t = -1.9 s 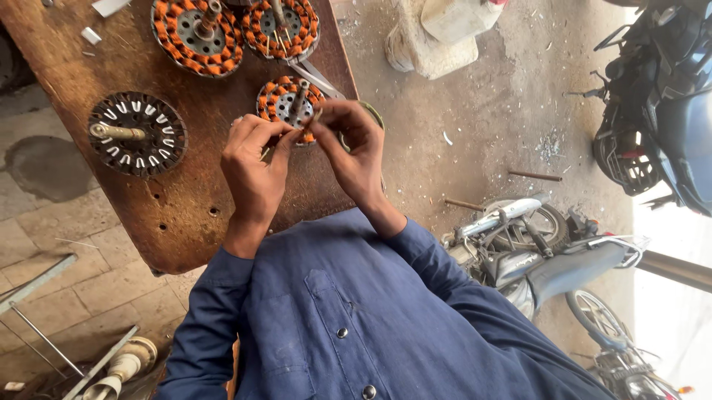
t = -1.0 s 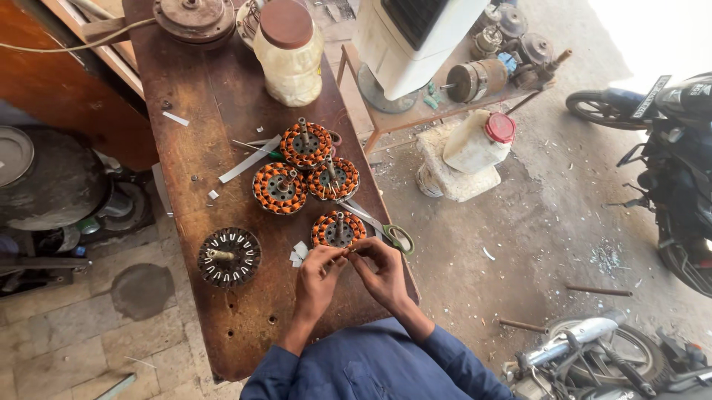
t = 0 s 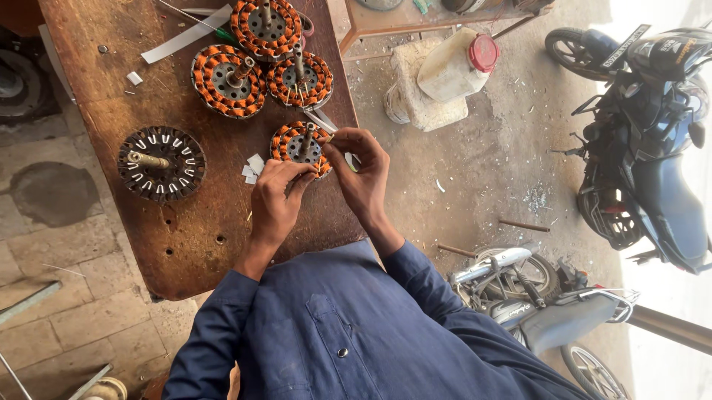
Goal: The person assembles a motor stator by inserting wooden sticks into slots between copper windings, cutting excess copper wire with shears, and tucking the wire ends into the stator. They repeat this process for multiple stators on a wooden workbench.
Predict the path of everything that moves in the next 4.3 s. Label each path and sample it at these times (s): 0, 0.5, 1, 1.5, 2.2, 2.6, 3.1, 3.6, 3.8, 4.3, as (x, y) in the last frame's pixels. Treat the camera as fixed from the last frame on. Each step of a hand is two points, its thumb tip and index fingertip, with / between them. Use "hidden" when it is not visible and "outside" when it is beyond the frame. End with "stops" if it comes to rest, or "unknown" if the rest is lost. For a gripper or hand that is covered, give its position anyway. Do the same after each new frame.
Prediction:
thin pale yellow stick: (325, 139) (320, 142) (320, 144) (319, 149) (304, 163) (297, 168) stops
left hand: (313, 175)/(311, 166) (315, 172)/(313, 165) (315, 173)/(313, 166) (315, 172)/(313, 165) (310, 172)/(308, 159) (304, 169)/(301, 155) (292, 158)/(291, 159) (261, 173)/(260, 176) (288, 143)/(287, 144) (308, 147)/(302, 145)
right hand: (326, 148)/(333, 137) (329, 148)/(335, 138) (329, 150)/(335, 139) (328, 152)/(334, 141) (317, 164)/(324, 152) (313, 169)/(324, 150) (304, 179)/(316, 152) (335, 187)/(342, 168) (348, 184)/(354, 168) (343, 191)/(347, 181)

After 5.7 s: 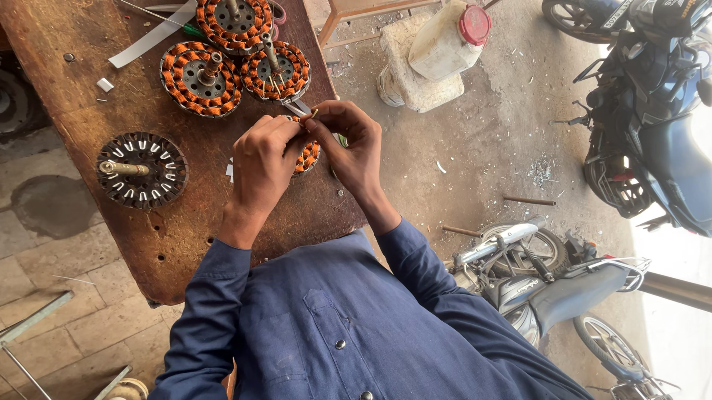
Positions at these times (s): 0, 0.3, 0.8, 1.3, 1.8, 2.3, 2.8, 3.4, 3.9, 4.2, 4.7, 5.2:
thin pale yellow stick: (311, 113) (314, 114) (313, 124) (315, 129) (325, 126) stops
left hand: (307, 131)/(301, 129) (310, 132)/(303, 130) (313, 147)/(306, 126) (307, 151)/(302, 143) (303, 148)/(306, 142) (303, 146)/(306, 146) (299, 143)/(304, 143) (300, 142)/(306, 144) (300, 143)/(305, 143) (305, 146)/(308, 139) stops
right hand: (310, 124)/(314, 112) (311, 125)/(316, 113) (313, 131)/(317, 121) (312, 139)/(318, 124) (320, 135)/(331, 116) (325, 134)/(335, 117) (322, 135)/(330, 121) (322, 135)/(330, 121) (319, 136)/(327, 122) (317, 138)/(324, 125) (324, 133)/(331, 121) (320, 133)/(328, 121)

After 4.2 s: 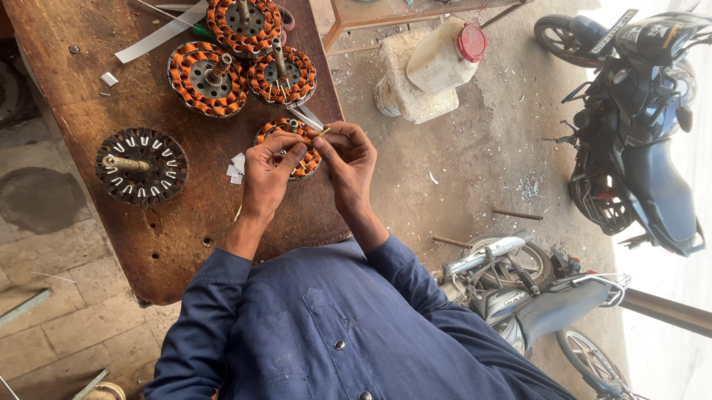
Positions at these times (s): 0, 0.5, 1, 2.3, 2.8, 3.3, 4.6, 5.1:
thin pale yellow stick: (325, 131) (330, 127) (327, 128) (324, 135) (319, 145) (310, 150) hidden hidden
right hand: (318, 141)/(326, 129) (326, 136)/(333, 125) (322, 136)/(330, 124) (319, 142)/(327, 132) (315, 152)/(325, 140) (313, 154)/(322, 134) (318, 143)/(319, 141) (322, 134)/(324, 135)

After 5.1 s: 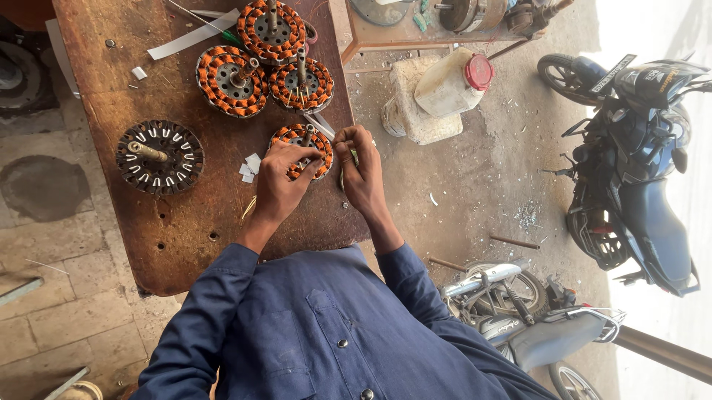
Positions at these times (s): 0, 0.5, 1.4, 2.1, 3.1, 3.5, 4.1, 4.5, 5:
small white insulation paper square: (245, 170) (245, 170) (245, 170) (245, 170) (245, 170) (245, 170) (245, 170) (231, 190) (288, 249)
left hand: (322, 161)/(321, 152) (318, 156)/(319, 149) (307, 187)/(294, 156) (299, 146)/(298, 141) (296, 154)/(295, 150) (164, 217)/(178, 226) (121, 299)/(142, 309) (136, 295)/(148, 298) (107, 301)/(92, 293)
right hand: (339, 141)/(340, 142) (342, 139)/(343, 139) (336, 177)/(337, 146) (311, 182)/(307, 156) (324, 164)/(324, 157) (298, 189)/(290, 172) (274, 185)/(270, 160) (246, 197)/(235, 176) (313, 271)/(298, 259)

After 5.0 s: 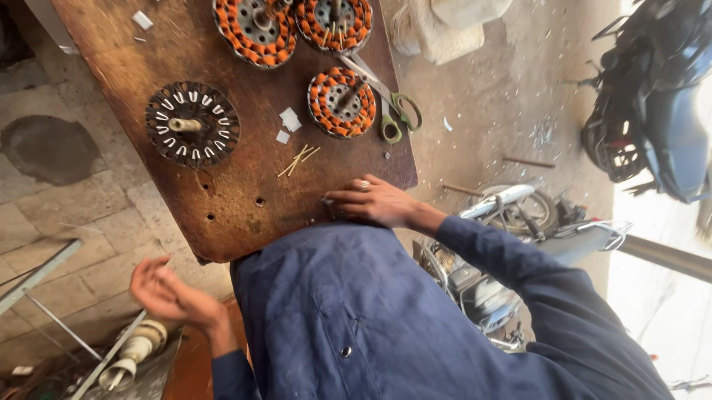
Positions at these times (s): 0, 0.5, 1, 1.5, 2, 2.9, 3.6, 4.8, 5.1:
copper-wound stator with steel shaft: (342, 102) (342, 102) (341, 108) (343, 158) (352, 156) stops
small white insulation paper square: (327, 201) (366, 204) (382, 165) (376, 164) (376, 161) (375, 156) (383, 146) (384, 154) (386, 171)
left hand: (161, 267)/(144, 260) (285, 129)/(281, 110) (318, 100)/(307, 74) (318, 161)/(303, 139) (339, 172)/(336, 135) (353, 167)/(360, 135) (275, 103)/(268, 101) (279, 128)/(275, 118) (362, 186)/(356, 185)
right hand: (351, 218)/(335, 208) (372, 213)/(364, 202) (380, 167)/(380, 155) (374, 167)/(371, 156) (376, 160)/(373, 154) (371, 157)/(373, 146) (378, 148)/(381, 140) (382, 159)/(385, 149) (380, 178)/(381, 167)

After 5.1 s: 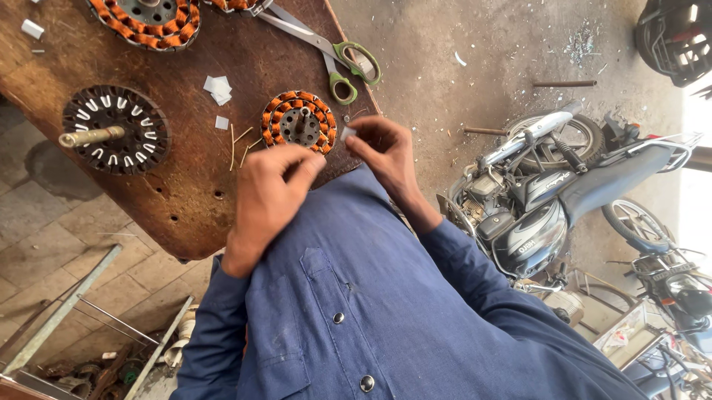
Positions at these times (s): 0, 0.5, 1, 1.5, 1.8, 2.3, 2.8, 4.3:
small white insulation paper square: (347, 133) (332, 173) (330, 170) (342, 134) (339, 129) (328, 133) (314, 139) hidden
left hand: (317, 157)/(314, 156) (322, 172)/(325, 174) (324, 173)/(323, 173) (305, 148)/(302, 138) (308, 142)/(311, 126) (317, 145)/(296, 70) (311, 127)/(292, 66) (317, 129)/(314, 122)
right hand: (349, 141)/(349, 129) (338, 187)/(330, 168) (334, 175)/(326, 168) (340, 139)/(340, 129) (337, 135)/(337, 123) (327, 141)/(328, 127) (317, 147)/(317, 133) (309, 132)/(314, 120)

